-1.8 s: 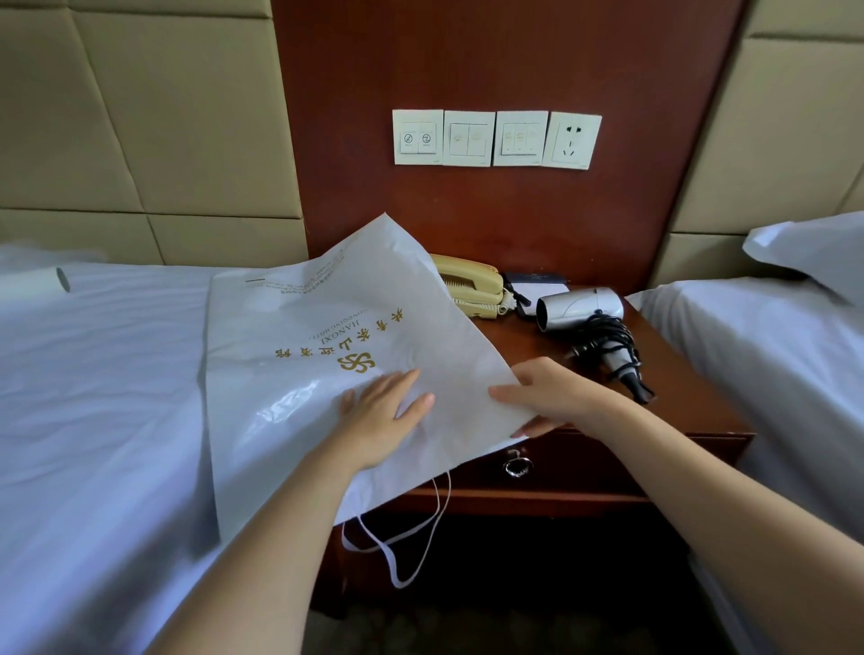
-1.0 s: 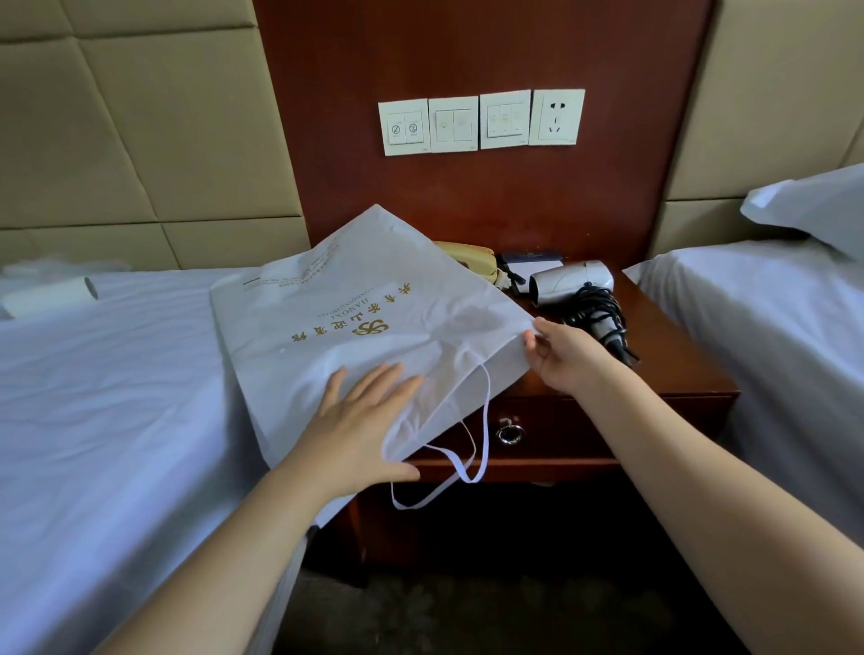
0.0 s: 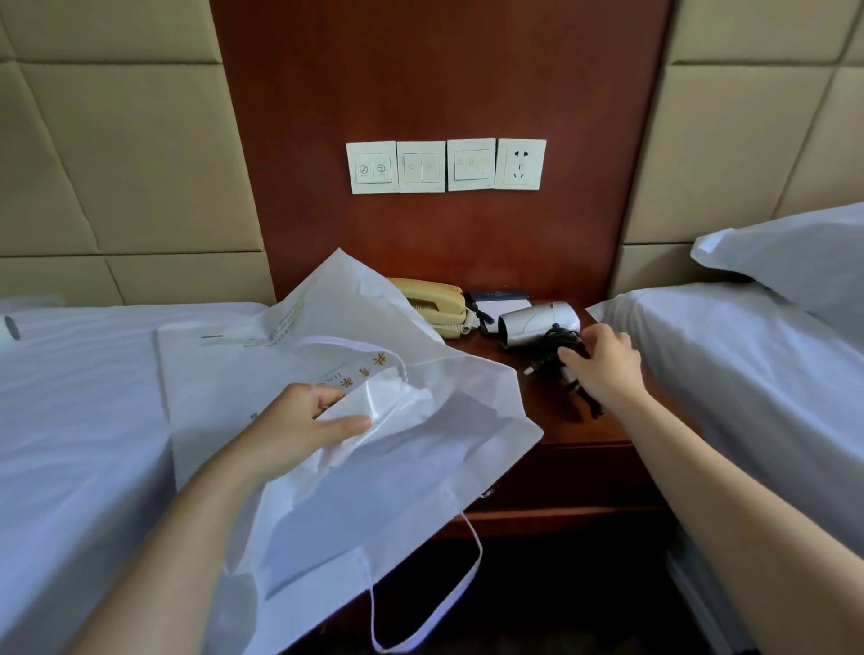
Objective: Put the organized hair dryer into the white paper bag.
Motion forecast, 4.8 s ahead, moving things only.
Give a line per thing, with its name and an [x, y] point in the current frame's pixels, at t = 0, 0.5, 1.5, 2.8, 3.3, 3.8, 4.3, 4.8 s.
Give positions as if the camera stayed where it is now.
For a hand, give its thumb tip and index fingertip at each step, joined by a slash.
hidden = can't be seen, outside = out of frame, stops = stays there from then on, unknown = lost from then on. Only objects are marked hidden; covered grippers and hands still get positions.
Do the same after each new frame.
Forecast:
white paper bag with gold logo: [344, 419] [343, 416] [349, 407] [449, 334] [464, 441] [519, 464] [522, 470] [431, 464]
silver hair dryer with wrapped black cord: [555, 340] [552, 340] [570, 308] [554, 376] [478, 396] [480, 355] [471, 365] [443, 364]
left hand: [375, 418]/[365, 426] [367, 400]/[366, 410] [362, 382]/[356, 403] [358, 172]/[355, 207] [463, 171]/[424, 232] outside/[369, 131] [463, 119]/[403, 181] [397, 136]/[381, 233]
right hand: [563, 348]/[583, 336] [535, 341]/[569, 344] [576, 306]/[565, 333] [550, 396]/[577, 407] [479, 379]/[484, 412] [469, 365]/[478, 371] [426, 369]/[446, 370] [399, 377]/[400, 362]

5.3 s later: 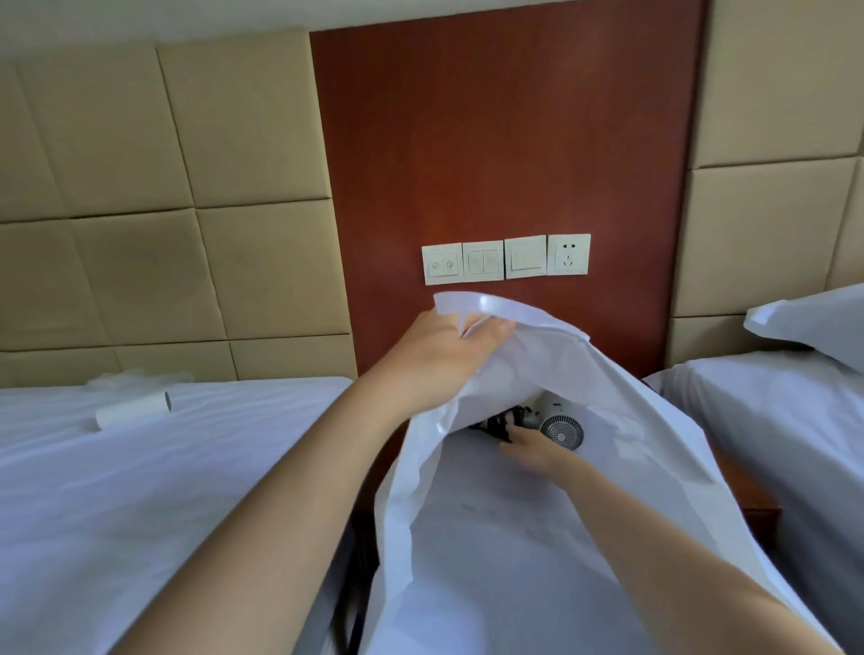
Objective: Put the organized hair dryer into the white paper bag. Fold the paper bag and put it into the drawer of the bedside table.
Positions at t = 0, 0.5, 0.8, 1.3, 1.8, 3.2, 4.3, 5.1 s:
white paper bag with gold logo: [547, 486] [582, 610] outside [601, 626] [574, 569] [586, 615] [563, 449] [532, 429]
silver hair dryer with wrapped black cord: [536, 424] [583, 477] hidden hidden hidden hidden hidden hidden
left hand: [507, 317]/[461, 348] [557, 423]/[566, 429] [515, 581]/[539, 503] [497, 573]/[473, 530] [469, 600]/[408, 591] outside [416, 446]/[425, 463] [396, 411]/[401, 427]
right hand: [500, 445]/[505, 430] [558, 558]/[535, 536] [694, 654]/[621, 605] [704, 584]/[708, 608] [688, 598]/[710, 553] outside [709, 433]/[709, 458] [657, 446]/[621, 413]

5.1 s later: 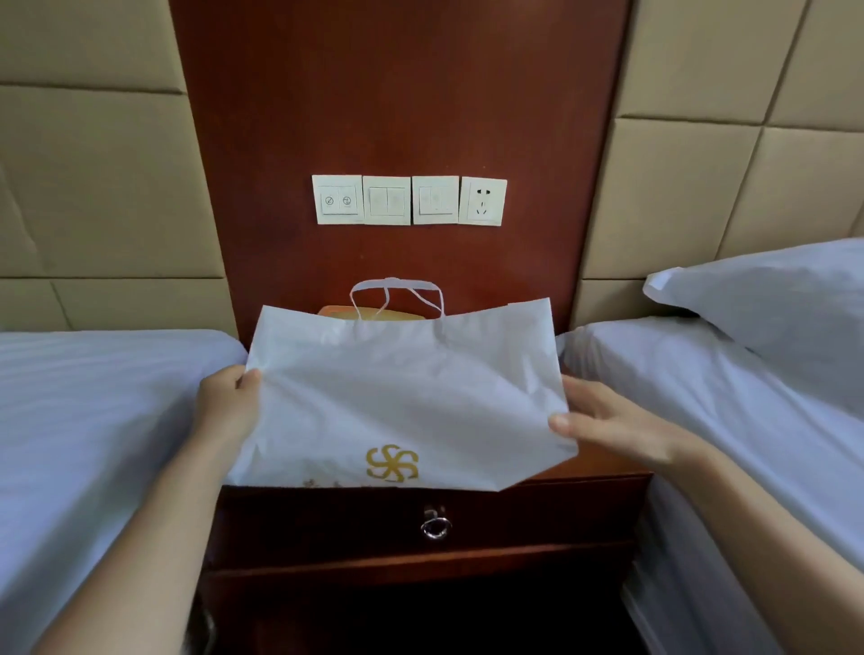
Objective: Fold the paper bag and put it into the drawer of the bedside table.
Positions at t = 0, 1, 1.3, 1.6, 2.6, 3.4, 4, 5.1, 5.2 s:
white paper bag with gold logo: [402, 398] [424, 439] [455, 419] [463, 428] [467, 445] [454, 442] [430, 395] [432, 402] [432, 402]
left hand: [249, 373]/[252, 393] [302, 380]/[304, 381] [300, 385]/[336, 370] [331, 379]/[342, 383] [347, 403]/[335, 389] [462, 431]/[448, 384] [438, 395]/[422, 356] [368, 569]/[353, 505] [366, 577]/[353, 509]
right hand: [534, 422]/[504, 381] [543, 405]/[541, 434] [595, 398]/[580, 417] [594, 433]/[569, 415] [576, 392]/[588, 360] [507, 416]/[509, 388] [461, 379]/[467, 351] [449, 529]/[452, 523] [443, 523]/[435, 529]

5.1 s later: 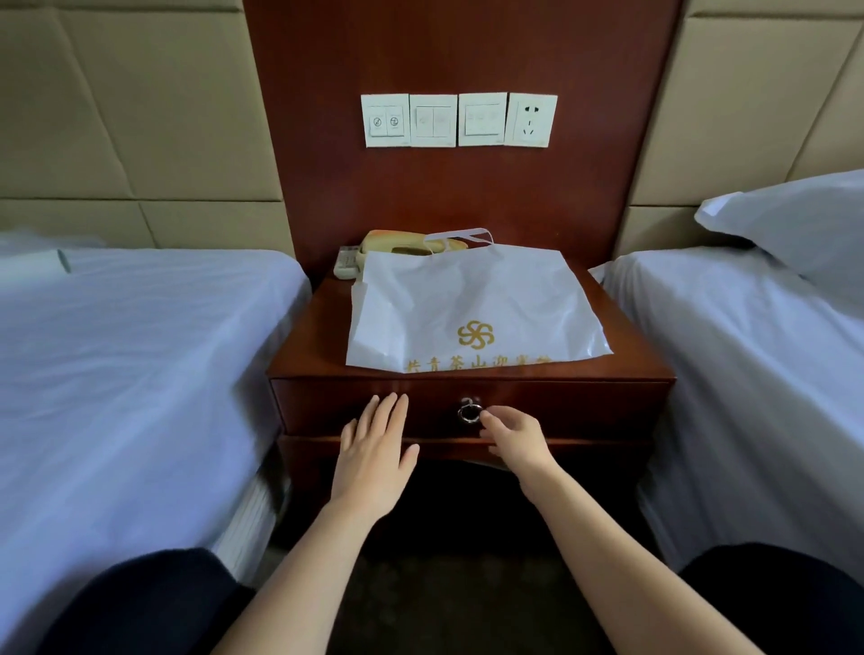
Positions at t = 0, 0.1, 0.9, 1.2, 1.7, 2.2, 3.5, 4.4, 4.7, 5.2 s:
white paper bag with gold logo: [473, 308] [473, 308] [473, 308] [473, 308] [473, 308] [473, 308] [468, 303] [497, 512] [494, 483] [492, 479]
wooden drawer with ring pull: [468, 408] [468, 407] [473, 462] [481, 533] [486, 620] [488, 627] stops
left hand: [414, 435]/[402, 387] [412, 443]/[402, 392] [417, 432]/[405, 416] [411, 489]/[420, 493] [414, 585]/[422, 610] [431, 374]/[422, 393] [351, 280]/[350, 290] [334, 465]/[321, 478] [345, 450]/[336, 462] [402, 451]/[379, 401]
right hand: [483, 413]/[485, 412] [477, 409]/[470, 416] [497, 438]/[495, 463] [538, 491]/[550, 513] [548, 560]/[619, 613] [525, 355]/[525, 379] [556, 254]/[557, 263] [613, 449]/[614, 465] [603, 435]/[610, 454] [580, 411]/[599, 368]

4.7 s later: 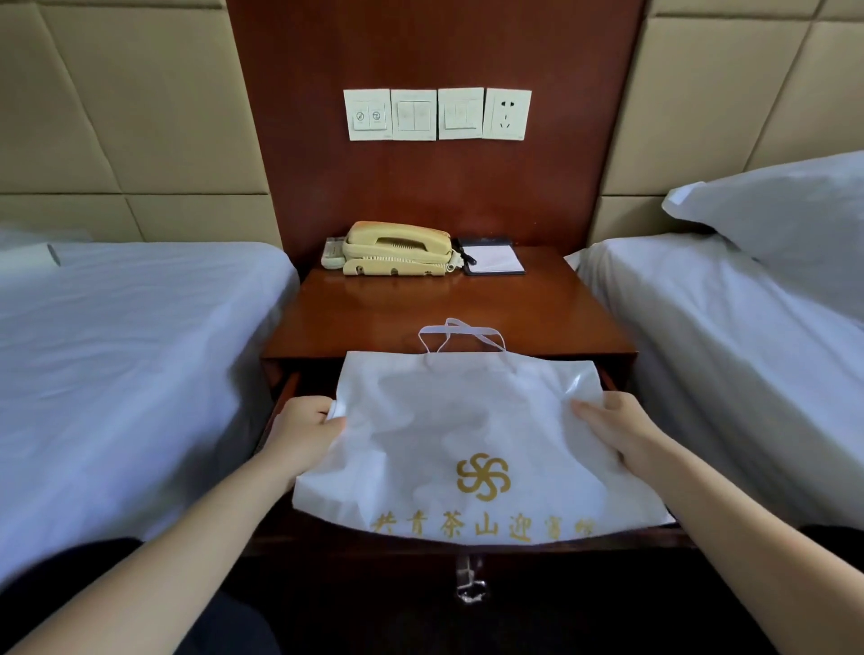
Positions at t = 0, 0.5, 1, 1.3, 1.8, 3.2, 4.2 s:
white paper bag with gold logo: [473, 448] [471, 445] [470, 454] [471, 456] [468, 442] [467, 411] hidden
wooden drawer with ring pull: [470, 563] [470, 563] [470, 563] [470, 563] [470, 563] [461, 486] [452, 389]
left hand: [336, 423]/[328, 433] [389, 422]/[367, 379] [456, 443]/[444, 403] [468, 437]/[451, 385] [468, 411]/[441, 368] [432, 490]/[424, 420] [432, 383]/[408, 342]
right hand: [570, 403]/[576, 419] [551, 383]/[568, 344] [478, 404]/[464, 372] [464, 399]/[472, 365] [478, 373]/[476, 363] [476, 494]/[466, 396] [456, 377]/[481, 336]

